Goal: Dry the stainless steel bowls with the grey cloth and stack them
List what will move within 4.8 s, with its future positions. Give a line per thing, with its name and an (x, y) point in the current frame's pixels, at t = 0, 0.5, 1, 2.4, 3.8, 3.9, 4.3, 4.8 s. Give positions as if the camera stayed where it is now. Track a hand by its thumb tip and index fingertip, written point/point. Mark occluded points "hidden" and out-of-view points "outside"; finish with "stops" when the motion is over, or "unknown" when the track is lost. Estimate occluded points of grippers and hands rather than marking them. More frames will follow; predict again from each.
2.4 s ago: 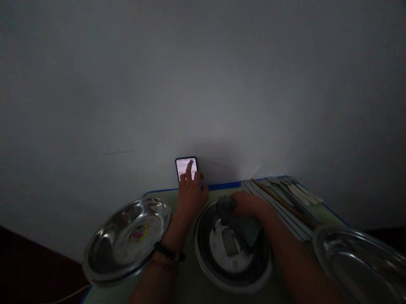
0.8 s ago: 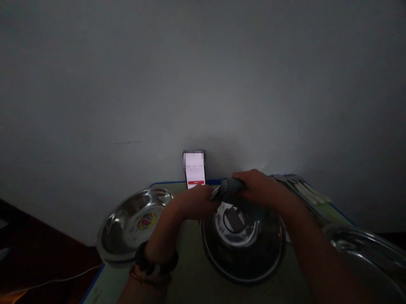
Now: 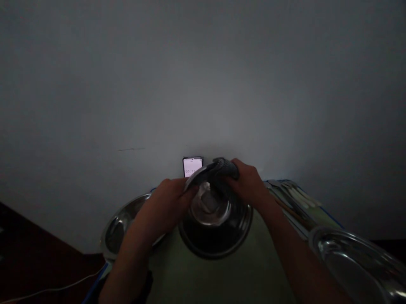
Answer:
steel bowl with grey label: (214, 213) (205, 156) (209, 197) (209, 172) (214, 162) (214, 160) (205, 165) (210, 183)
grey cloth: (219, 169) (227, 171) (232, 161) (235, 160) (243, 155) (243, 155) (235, 172) (240, 157)
left hand: (199, 188)/(196, 202) (196, 166)/(184, 151) (199, 190)/(200, 188) (199, 176)/(198, 183) (184, 158)/(190, 182) (178, 155)/(200, 178) (182, 169)/(187, 159) (196, 164)/(201, 175)
right hand: (221, 175)/(227, 174) (221, 167)/(219, 164) (231, 170)/(231, 170) (235, 161)/(241, 157) (246, 160)/(245, 151) (247, 161)/(245, 150) (239, 169)/(232, 163) (247, 152)/(236, 150)

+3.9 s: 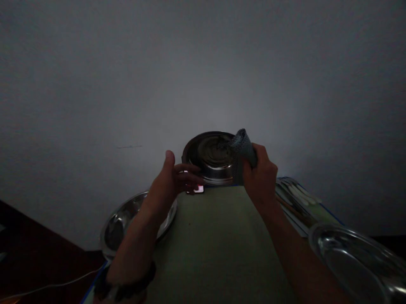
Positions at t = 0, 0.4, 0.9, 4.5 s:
steel bowl with grey label: (212, 157) (202, 162) (206, 181) (166, 155)
grey cloth: (242, 152) (232, 169) (238, 153) (225, 194)
left hand: (174, 151)/(198, 175) (180, 167)/(185, 157) (194, 161)/(199, 172) (148, 144)/(154, 145)
right hand: (245, 158)/(243, 147) (237, 166)/(230, 160) (245, 148)/(234, 147) (217, 181)/(219, 184)

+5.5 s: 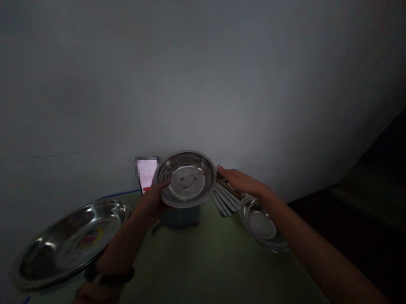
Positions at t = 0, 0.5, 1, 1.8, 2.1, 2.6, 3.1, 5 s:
steel bowl with grey label: (187, 179) (202, 193) (197, 204) (240, 236) (273, 254) (277, 245) hidden hidden
grey cloth: (181, 217) (181, 217) (181, 217) (181, 217) (181, 217) (181, 217) (177, 215) (191, 218)
stack of nested steel bowls: (261, 225) (269, 225) (224, 194) (238, 215) (268, 231) (269, 224) stops
steel bowl with colourful sticker: (76, 242) (76, 242) (76, 242) (76, 242) (76, 242) (76, 242) (70, 237) (136, 206)
left hand: (174, 184)/(177, 180) (189, 184)/(187, 183) (189, 186)/(196, 184) (225, 213)/(223, 208) (257, 233)/(248, 221) (209, 219)/(208, 231) (121, 235)/(120, 238) (118, 207)/(133, 192)
right hand: (216, 168)/(211, 181) (265, 210)/(260, 205) (231, 183)/(231, 184) (242, 197)/(241, 192) (264, 208)/(263, 206) (234, 202)/(235, 194) (174, 224)/(175, 215) (187, 206)/(189, 195)

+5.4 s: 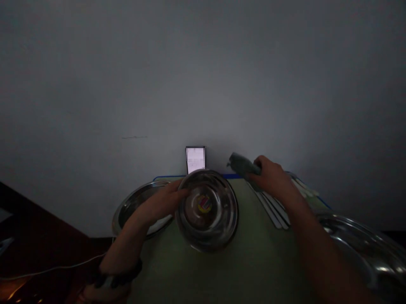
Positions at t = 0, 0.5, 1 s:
grey cloth: (243, 165) (229, 178) (211, 191)
steel bowl with colourful sticker: (207, 209) (236, 214) (227, 212)
left hand: (193, 192)/(200, 189) (217, 209)/(219, 201) unknown
right hand: (248, 175)/(250, 169) (227, 191)/(226, 183) (216, 200)/(203, 178)

